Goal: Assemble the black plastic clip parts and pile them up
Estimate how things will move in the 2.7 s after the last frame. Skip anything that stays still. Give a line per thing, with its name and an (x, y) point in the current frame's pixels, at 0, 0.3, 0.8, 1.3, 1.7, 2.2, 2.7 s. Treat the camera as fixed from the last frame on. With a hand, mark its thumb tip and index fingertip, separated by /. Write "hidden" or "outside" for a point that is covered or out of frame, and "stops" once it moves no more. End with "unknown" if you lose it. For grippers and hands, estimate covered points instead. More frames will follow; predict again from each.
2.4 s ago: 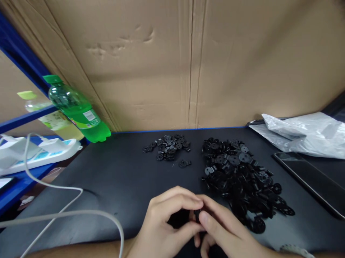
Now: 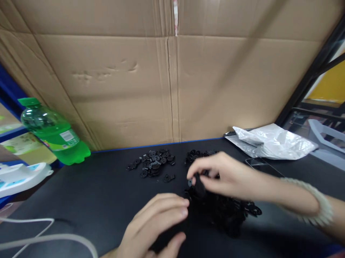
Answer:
black plastic clip: (198, 186) (202, 144) hidden hidden hidden hidden hidden
left hand: (180, 229)/(191, 217) (169, 207)/(181, 198) (168, 204)/(180, 201) (170, 208)/(182, 206) (184, 177)/(189, 175) (196, 149)/(193, 145) (191, 158)/(187, 151)
right hand: (202, 178)/(188, 180) (197, 145)/(195, 142) (196, 149)/(192, 145) (198, 150)/(195, 148) (199, 150)/(196, 149) (201, 148)/(198, 145) (241, 144)/(230, 141)

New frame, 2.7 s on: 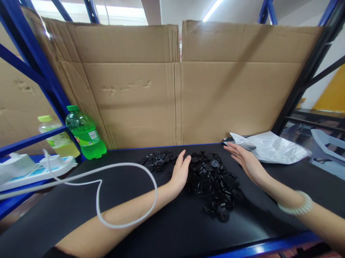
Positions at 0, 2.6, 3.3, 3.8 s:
black plastic clip: hidden (173, 203) (179, 221) (182, 214)
left hand: (190, 156)/(187, 151) (171, 213)/(179, 197) (178, 223)/(189, 221) (180, 219)/(190, 212)
right hand: (233, 145)/(225, 143) outside (181, 222)/(175, 206) (187, 212)/(173, 216)

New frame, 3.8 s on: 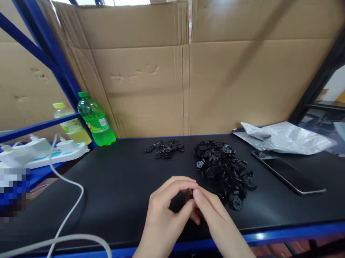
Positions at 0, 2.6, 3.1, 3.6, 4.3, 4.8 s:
black plastic clip: (191, 193) hidden (193, 201) (187, 195) (188, 193) (190, 212)

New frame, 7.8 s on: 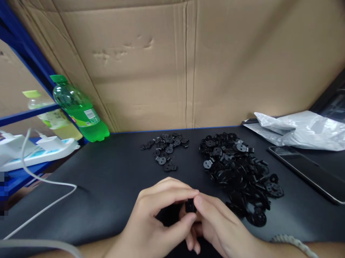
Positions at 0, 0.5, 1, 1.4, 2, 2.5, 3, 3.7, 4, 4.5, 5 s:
black plastic clip: (190, 206) (197, 208) (196, 212) (229, 179) hidden hidden hidden hidden hidden hidden hidden
black plastic clip: (170, 168) (170, 168) (170, 168) (170, 168) (175, 175) (179, 181) (188, 202) (193, 210) (193, 212) (196, 215) (202, 220)
left hand: (191, 209)/(208, 201) (189, 212)/(201, 204) (177, 201)/(190, 199) (197, 221)/(217, 203) (175, 181)/(183, 182) (174, 180)/(182, 178) (198, 210)/(200, 194) (199, 214)/(200, 202) (194, 211)/(205, 206) (198, 216)/(202, 214) (203, 223)/(204, 222)
right hand: (194, 193)/(179, 217) (196, 194)/(183, 221) (191, 222)/(190, 202) (239, 177)/(232, 181) (247, 155)/(238, 162) outside (193, 190)/(191, 202) (191, 210)/(182, 213) (189, 208)/(185, 211) (194, 205)/(179, 212) (207, 209)/(175, 210)

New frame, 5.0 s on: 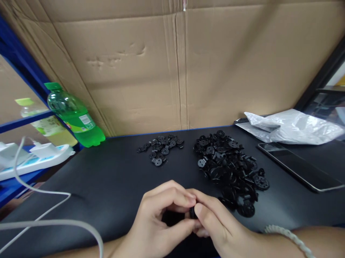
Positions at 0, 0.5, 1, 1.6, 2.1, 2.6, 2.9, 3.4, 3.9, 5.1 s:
black plastic clip: (193, 212) (193, 212) (187, 199) hidden hidden hidden hidden hidden hidden hidden
black plastic clip: (157, 162) (157, 162) (157, 162) (157, 162) (164, 168) (171, 176) (177, 181) (185, 204) (188, 205) (194, 204)
left hand: (197, 216)/(196, 215) (199, 224)/(194, 214) (181, 198)/(176, 199) (178, 195)/(183, 183) (173, 185)/(181, 176) (172, 186)/(185, 179) (176, 188)/(184, 176) (191, 210)/(196, 199) (191, 212)/(198, 201) (191, 213)/(194, 201)
right hand: (197, 201)/(170, 207) (199, 200)/(173, 208) (196, 190)/(181, 184) (222, 148)/(214, 145) (208, 201)/(191, 205) (195, 230)/(184, 232) (187, 191)/(183, 199) (184, 196)/(180, 211) (188, 193)/(173, 207) (201, 186)/(178, 204)

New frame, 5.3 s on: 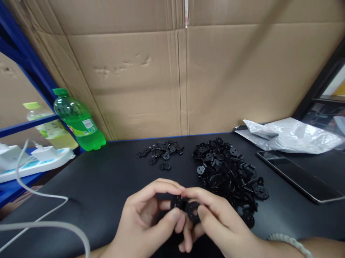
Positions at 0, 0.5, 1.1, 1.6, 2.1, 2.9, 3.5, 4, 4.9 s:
black plastic clip: (187, 208) (218, 150) hidden hidden hidden hidden hidden hidden hidden
black plastic clip: (165, 167) (165, 167) (165, 167) (165, 167) (174, 188) hidden hidden (181, 191) (187, 201)
large pile of black plastic clips: (227, 176) (227, 176) (227, 176) (227, 176) (227, 176) (221, 159) (214, 150) (216, 159) (215, 158)
left hand: (179, 211)/(184, 199) (174, 191)/(185, 186) (171, 187)/(178, 182) (179, 195)/(179, 187) (170, 190)/(182, 186) (173, 195)/(186, 198) (174, 190)/(185, 196) (176, 193)/(188, 185) (188, 208)/(195, 194)
right hand: (191, 202)/(174, 202) (222, 152)/(212, 152) (192, 247)/outside (193, 247)/outside (230, 234)/(210, 237) (229, 204)/(205, 195) (226, 197)/(203, 178) (233, 141)/(231, 138) (186, 188)/(177, 205)

